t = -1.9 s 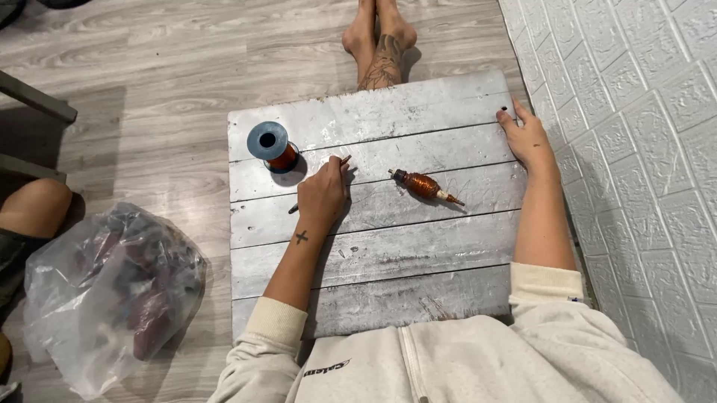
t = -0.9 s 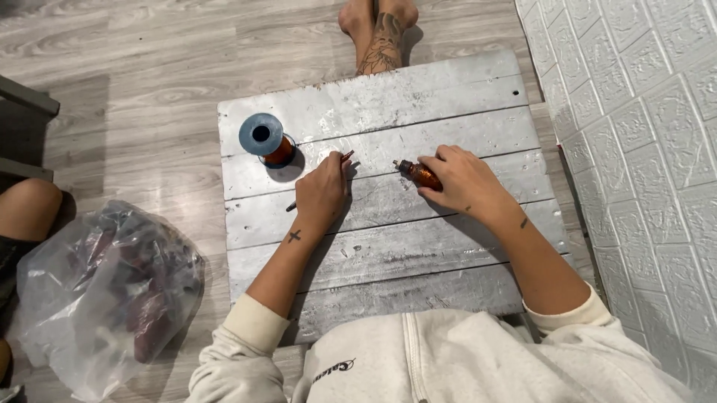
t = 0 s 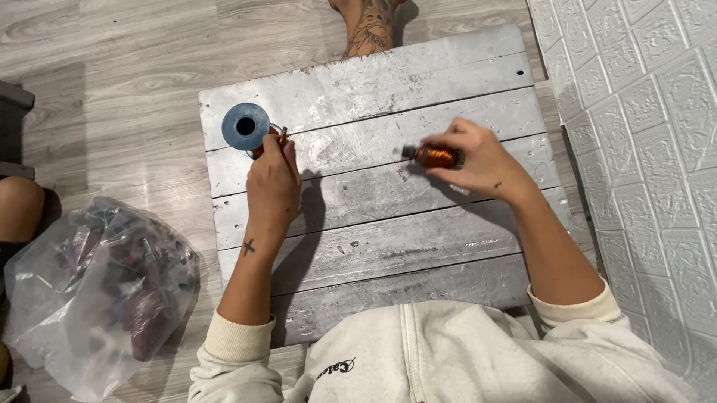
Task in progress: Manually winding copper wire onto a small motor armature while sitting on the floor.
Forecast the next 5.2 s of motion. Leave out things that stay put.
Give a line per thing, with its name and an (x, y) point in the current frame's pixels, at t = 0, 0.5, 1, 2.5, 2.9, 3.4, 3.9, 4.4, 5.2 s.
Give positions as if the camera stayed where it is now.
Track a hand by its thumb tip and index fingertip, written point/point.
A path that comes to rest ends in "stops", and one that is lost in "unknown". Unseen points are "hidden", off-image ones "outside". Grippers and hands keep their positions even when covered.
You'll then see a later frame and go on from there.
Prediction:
copper-wound motor armature: (437, 156) (442, 168) (451, 129) (470, 148) stops
thin rod wrapped with copper wire: (281, 147) (285, 147) (292, 149) (362, 193) (358, 201) (381, 228) (356, 185) (385, 241) (352, 181)
left hand: (290, 142)/(284, 145) (289, 144)/(284, 147) (295, 146)/(289, 150) (374, 191)/(371, 170) (376, 199)/(362, 190) (385, 236)/(380, 236) (357, 184)/(363, 200) (383, 249)/(372, 264) (349, 184)/(366, 189)
right hand: (429, 172)/(426, 142) (433, 190)/(424, 156) (433, 150)/(442, 111) (376, 207)/(378, 203) (378, 205)/(375, 207) (386, 198)/(385, 198) (382, 202)/(376, 198) (377, 214)/(384, 208) (385, 200)/(379, 198)

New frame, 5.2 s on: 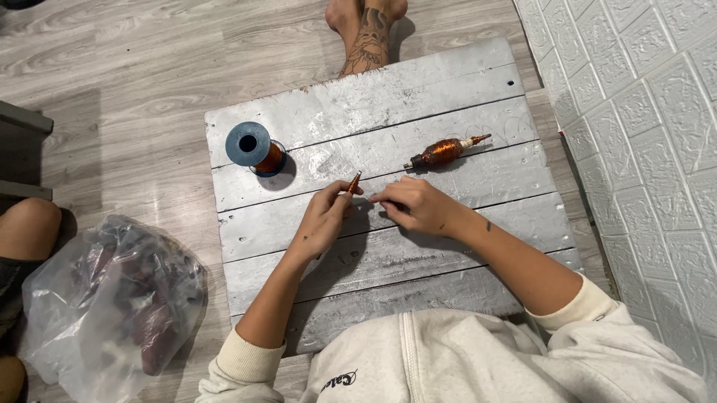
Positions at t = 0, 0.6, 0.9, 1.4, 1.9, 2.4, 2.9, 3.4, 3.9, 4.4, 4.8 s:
copper-wound motor armature: (444, 152) (444, 152) (444, 152) (444, 152) (444, 152) (444, 152) (444, 152) (444, 152) (436, 166) stops
thin rod wrapped with copper wire: (351, 188) (365, 212) (379, 235) (360, 201) (379, 225) (383, 234) (367, 201) (376, 203) stops
left hand: (347, 191)/(365, 196) (366, 205)/(373, 224) (382, 239)/(382, 252) (362, 200)/(366, 216) (385, 223)/(378, 238) (385, 237)/(380, 243) (371, 204)/(361, 202) (390, 199)/(380, 219) stops
right hand: (383, 206)/(377, 204) (384, 202)/(379, 205) (382, 220)/(388, 215) (383, 209)/(384, 209) (384, 213)/(383, 208) (389, 205)/(385, 198) (388, 207)/(388, 203) (405, 189)/(397, 183) (436, 181)/(424, 155) (439, 184)/(422, 154) (433, 180)/(425, 155)

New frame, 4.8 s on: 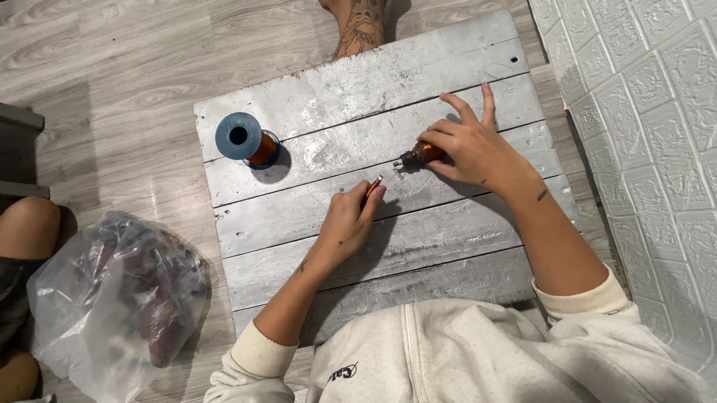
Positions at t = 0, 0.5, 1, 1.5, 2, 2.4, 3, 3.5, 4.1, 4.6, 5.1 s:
copper-wound motor armature: (429, 151) (433, 154) (432, 147) (416, 179) (425, 158) (432, 148) (417, 177) (437, 147) (457, 132) (440, 183) (445, 139)
thin rod wrapped with copper wire: (371, 190) (337, 176) (335, 178) (308, 167) (351, 212) (293, 189) (270, 174) (262, 171) (258, 169) (241, 175) (244, 183)
left hand: (382, 184)/(375, 211) (345, 171)/(349, 202) (340, 169)/(342, 207) (314, 161)/(322, 191) (369, 213)/(357, 216) (302, 187)/(312, 201) (280, 170)/(287, 195) (269, 165)/(284, 198) (265, 167)/(281, 195) (250, 166)/(264, 190) (255, 172)/(266, 199)
right hand: (433, 164)/(423, 138) (424, 169)/(420, 143) (423, 163)/(422, 138) (417, 189)/(403, 168) (415, 166)/(416, 144) (421, 162)/(423, 139) (416, 184)/(404, 165) (427, 158)/(425, 132) (447, 134)/(439, 123) (447, 192)/(434, 172) (433, 150)/(443, 124)

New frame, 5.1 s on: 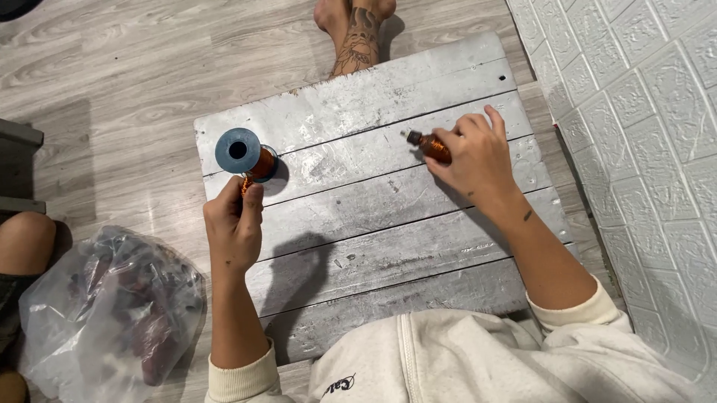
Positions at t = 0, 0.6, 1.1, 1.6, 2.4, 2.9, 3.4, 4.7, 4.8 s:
thin rod wrapped with copper wire: (244, 189) (290, 191) (329, 200) (347, 211) (353, 209) (346, 195) (366, 221) (359, 186) (360, 186)
left hand: (255, 179)/(265, 206) (299, 185)/(302, 203) (341, 199)/(338, 209) (354, 214)/(350, 204) (355, 211)/(356, 209) (340, 194)/(348, 202) (361, 232)/(364, 226) (364, 195)/(364, 186) (365, 196)/(363, 185)
right hand: (427, 159)/(436, 134) (426, 154)/(435, 123) (356, 205)/(352, 209) (366, 203)/(365, 201) (369, 209)/(368, 207) (366, 206)/(359, 203) (376, 197)/(369, 197) (374, 195)/(393, 196) (374, 195)/(389, 194)

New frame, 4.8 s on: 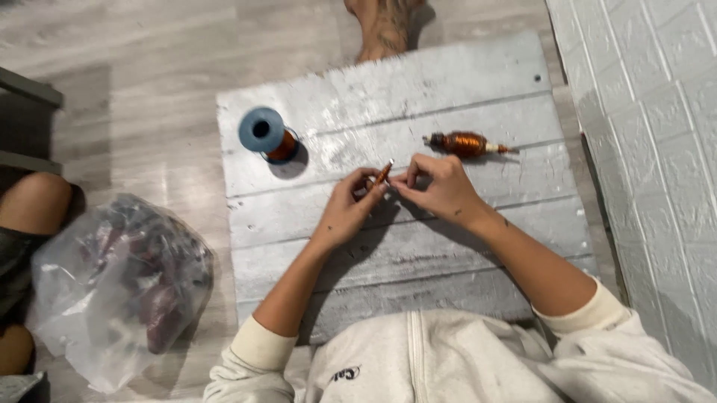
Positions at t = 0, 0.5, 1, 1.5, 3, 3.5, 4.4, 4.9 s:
copper-wound motor armature: (465, 144) (465, 144) (465, 144) (465, 144) (465, 144) (465, 144) (419, 114) (419, 123)
thin rod wrapped with copper wire: (381, 177) (370, 177) (378, 178) (379, 179) (404, 163) (413, 145) (406, 132) (372, 149)
left hand: (386, 187)/(384, 176) (370, 169)/(371, 179) (373, 172)/(379, 181) (375, 171)/(376, 169) (394, 192)/(408, 202) (422, 152)/(412, 139) (412, 136)/(410, 140) (381, 152)/(380, 152)
right hand: (395, 187)/(411, 186) (388, 176)/(386, 163) (394, 174)/(388, 145) (394, 177)/(386, 151) (405, 161)/(400, 139) (401, 154)/(416, 140) (423, 142)/(399, 115) (413, 134)/(414, 110)

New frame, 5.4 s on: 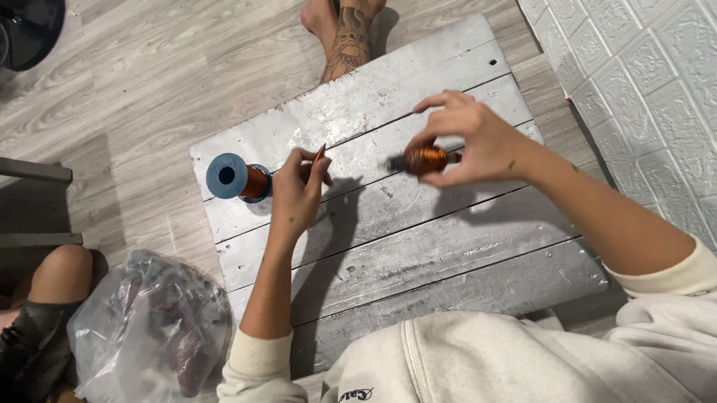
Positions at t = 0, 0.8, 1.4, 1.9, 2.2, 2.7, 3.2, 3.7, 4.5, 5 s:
copper-wound motor armature: (426, 160) (447, 139) (444, 166) (442, 140) (438, 140) (443, 153) stops
thin rod wrapped with copper wire: (315, 161) (314, 208) (247, 164) (266, 197) (296, 203) (337, 202) (363, 217) (361, 218) (362, 223) (345, 205)
left hand: (325, 159)/(323, 162) (327, 208)/(323, 208) (259, 165)/(260, 162) (274, 196)/(279, 194) (303, 199)/(310, 200) (344, 198)/(341, 198) (362, 220)/(359, 212) (371, 221)/(371, 218) (377, 229)/(372, 231) (358, 210)/(351, 205)
right hand: (419, 181)/(410, 149) (434, 159)/(441, 128) (442, 183)/(430, 155) (432, 154)/(442, 126) (436, 154)/(437, 116) (365, 202)/(349, 202) (371, 199)/(359, 196) (371, 217)/(373, 214) (377, 208)/(374, 205) (373, 202)/(367, 204)

